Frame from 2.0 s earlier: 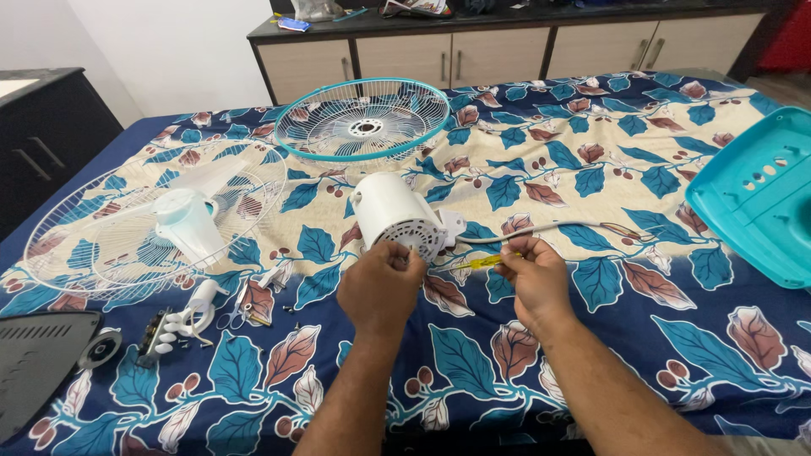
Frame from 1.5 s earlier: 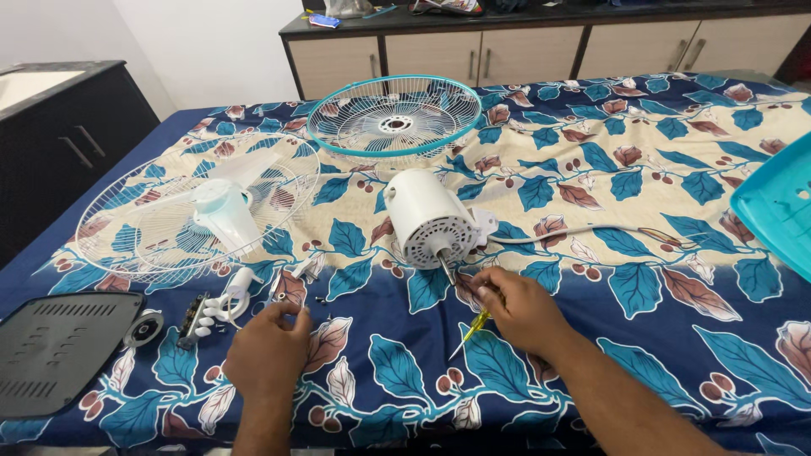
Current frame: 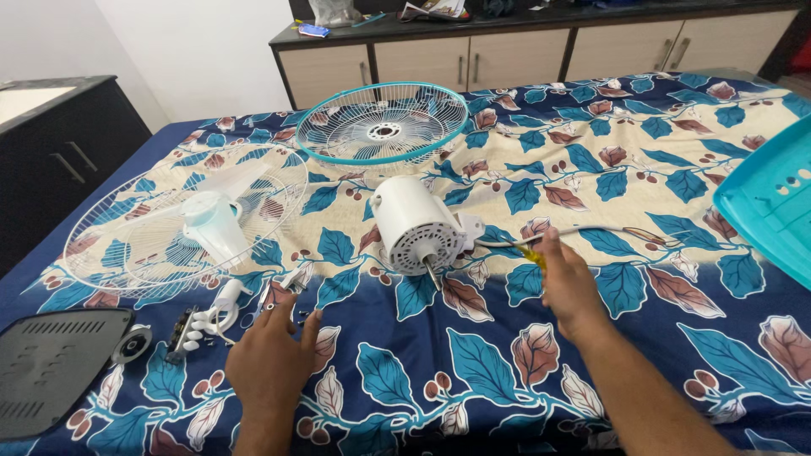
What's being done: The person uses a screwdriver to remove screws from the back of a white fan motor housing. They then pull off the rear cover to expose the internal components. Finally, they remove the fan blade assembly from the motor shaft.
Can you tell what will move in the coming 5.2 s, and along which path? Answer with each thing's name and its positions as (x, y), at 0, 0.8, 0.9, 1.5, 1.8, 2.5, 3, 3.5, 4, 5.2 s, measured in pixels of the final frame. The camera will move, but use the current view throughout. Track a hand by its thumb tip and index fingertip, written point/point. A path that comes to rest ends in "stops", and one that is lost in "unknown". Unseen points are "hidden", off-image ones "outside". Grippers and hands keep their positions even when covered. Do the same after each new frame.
yellow screwdriver: (531, 255) (601, 246) (602, 246) (551, 259) (504, 293) (386, 253) (322, 271) stops
left hand: (318, 315)/(293, 300) (428, 276)/(384, 228) (423, 277)/(377, 230) (440, 277)/(402, 239) (483, 307)/(479, 284) (357, 277)/(353, 276) (314, 295)/(304, 294) (319, 296)/(303, 294) (435, 259)/(362, 220) (286, 273)/(285, 264)
right hand: (553, 234)/(530, 254) (608, 256)/(619, 255) (611, 259)/(619, 257) (559, 265)/(553, 253) (522, 298)/(510, 284) (531, 278)/(543, 257) (532, 280)/(548, 263) (533, 281)/(550, 263) (532, 283)/(548, 265) (489, 282)/(501, 252)

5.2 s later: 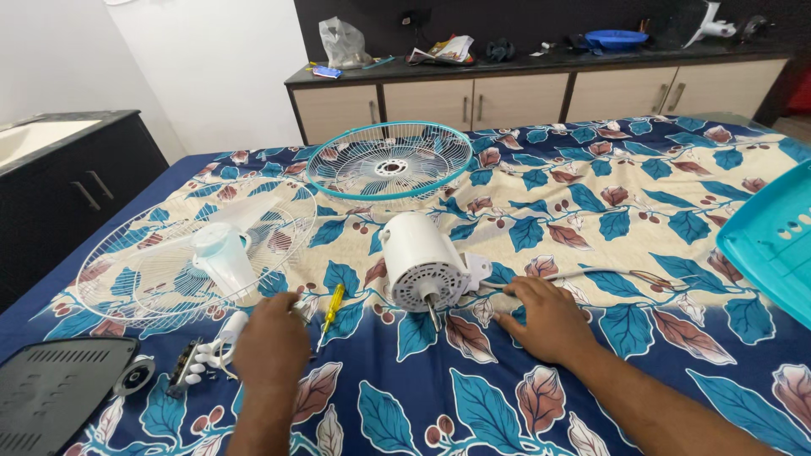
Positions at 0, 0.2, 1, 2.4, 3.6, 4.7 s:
left hand: (298, 307)/(297, 298) (254, 353)/(252, 340) (267, 353)/(251, 352) (417, 276)/(420, 257) (254, 330)/(246, 331) (429, 319)/(401, 265)
right hand: (499, 319)/(510, 289) (499, 319)/(510, 291) (501, 318)/(511, 292) (501, 318)/(510, 297) (502, 316)/(512, 296) (493, 301)/(497, 247)

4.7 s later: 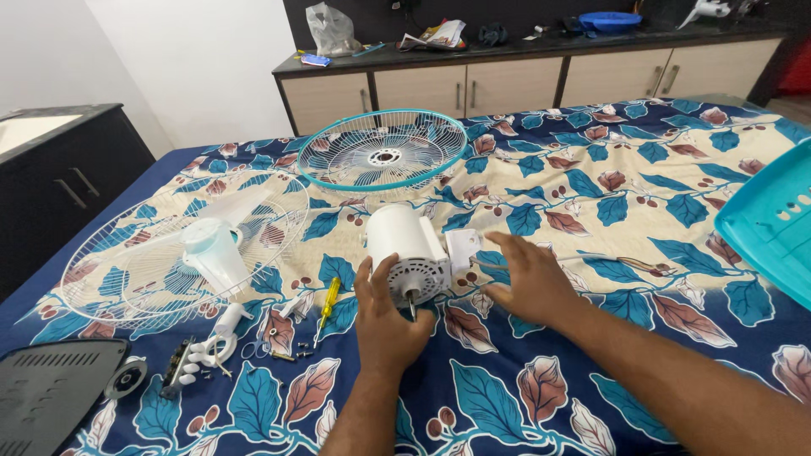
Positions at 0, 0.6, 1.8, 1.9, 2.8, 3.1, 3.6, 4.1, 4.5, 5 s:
white fan motor housing: (405, 251) (406, 249) (415, 252) (414, 256) (412, 258) (414, 257) (420, 249) (413, 243) (416, 233) (414, 229)
round white perforated motor cover: (413, 280) (413, 279) (420, 288) (419, 294) (417, 301) (419, 299) (427, 288) (422, 279) (426, 272) (427, 274)
left hand: (421, 310)/(391, 256) (420, 311)/(394, 254) (374, 234)/(372, 223) (374, 232)/(373, 227) (369, 223)/(372, 249) (371, 227)/(371, 243) (383, 235)/(378, 242) (413, 277)/(398, 259) (414, 275)/(405, 260) (425, 272)/(413, 255)
right hand: (487, 290)/(490, 235) (461, 279)/(451, 233) (470, 256)/(463, 257) (469, 257)/(462, 259) (467, 251)/(469, 262) (469, 250)/(468, 262) (463, 237)/(472, 221) (428, 275)/(438, 249) (442, 268)/(445, 252) (435, 269)/(430, 249)

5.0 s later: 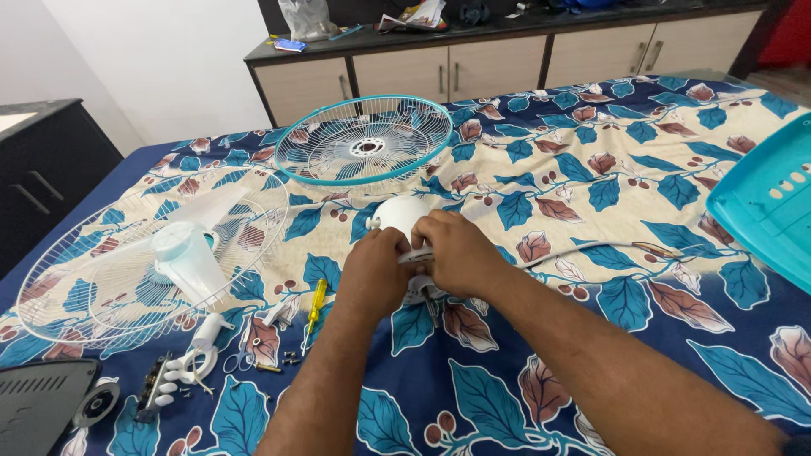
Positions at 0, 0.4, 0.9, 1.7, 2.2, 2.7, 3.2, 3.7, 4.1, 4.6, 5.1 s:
white fan motor housing: (403, 225) (406, 223) (415, 238) stops
round white perforated motor cover: (418, 270) (420, 271) (428, 273) (428, 281) (435, 292) (431, 278) (431, 269) (431, 292) (467, 320) (525, 221) (524, 209)
left hand: (417, 269)/(403, 252) (419, 270)/(407, 263) (419, 281)/(396, 268) (404, 298)/(385, 286) (404, 297)/(385, 296) (408, 283)/(386, 295) (404, 267)/(388, 282) (406, 281)/(405, 288) (387, 283)/(398, 315) (430, 301)/(410, 316) (435, 301)/(410, 315)
right hand: (427, 265)/(421, 245) (429, 264)/(424, 254) (433, 285)/(451, 254) (446, 299)/(466, 265) (445, 320)/(474, 292) (451, 277)/(461, 267) (446, 278)/(455, 259) (445, 296)/(444, 286) (482, 303)/(468, 297) (544, 232)/(532, 234) (517, 237)/(525, 216)

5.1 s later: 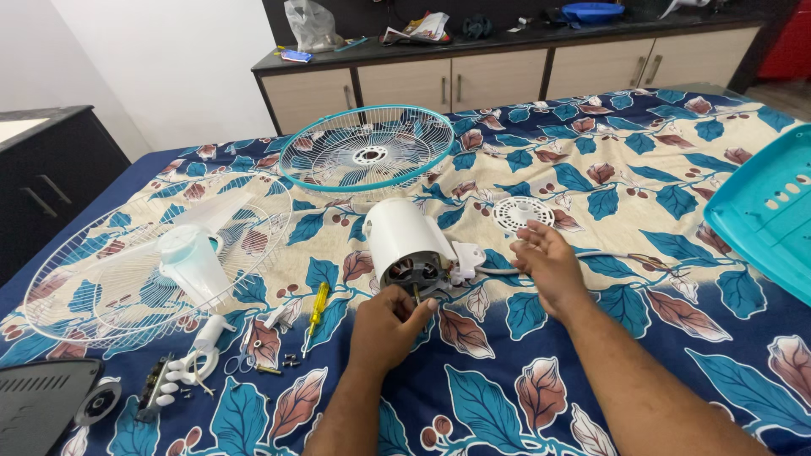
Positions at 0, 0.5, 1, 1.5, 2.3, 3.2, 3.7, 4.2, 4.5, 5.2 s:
white fan motor housing: (408, 243) (399, 242) (413, 247) (418, 249) (426, 252) (420, 281) (409, 278) (427, 290) (431, 291) (433, 284)
left hand: (435, 304)/(409, 318) (406, 307)/(392, 284) (381, 279)/(368, 290) (381, 278)/(377, 284) (393, 284)/(387, 278) (397, 290)/(364, 257) (389, 281)/(371, 252) (409, 313)/(396, 259) (413, 334)/(399, 258) (378, 275)/(376, 256)
right hand: (516, 242)/(524, 221) (461, 301)/(477, 234) (450, 321)/(467, 265) (466, 317)/(469, 267) (450, 310)/(469, 275) (457, 331)/(458, 280) (450, 332)/(454, 280) (460, 303)/(477, 262) (462, 300)/(488, 265) (460, 322)/(473, 256)

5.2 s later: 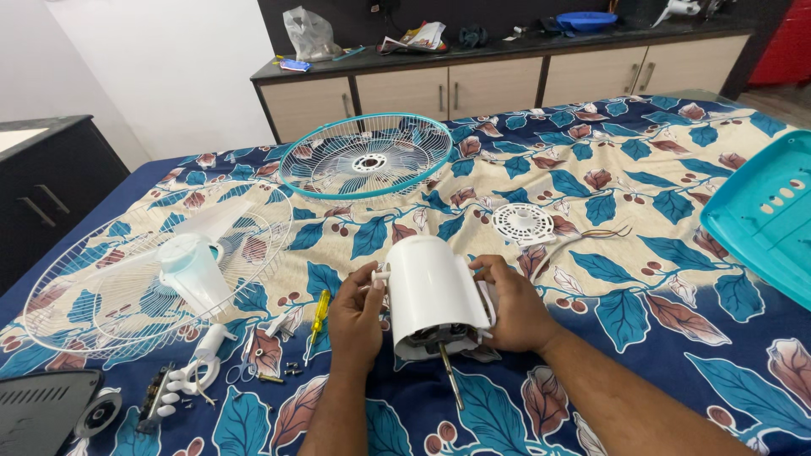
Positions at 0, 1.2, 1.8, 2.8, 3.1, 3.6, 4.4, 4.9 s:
white fan motor housing: (433, 294) (428, 302) (428, 303) (426, 300) (434, 290) (437, 290) (444, 272) (447, 269)
left hand: (378, 285)/(376, 265) (371, 276)/(372, 289) (374, 282)/(374, 279) (381, 285)/(374, 283) (399, 315)/(382, 261) (415, 316)/(397, 272) (437, 320)/(400, 258) (438, 313)/(400, 258)
right hand: (460, 331)/(472, 265) (460, 337)/(463, 278) (462, 334)/(464, 282) (476, 337)/(476, 277) (482, 296)/(484, 280) (475, 343)/(477, 282) (488, 283)/(500, 266) (488, 278)/(496, 268)

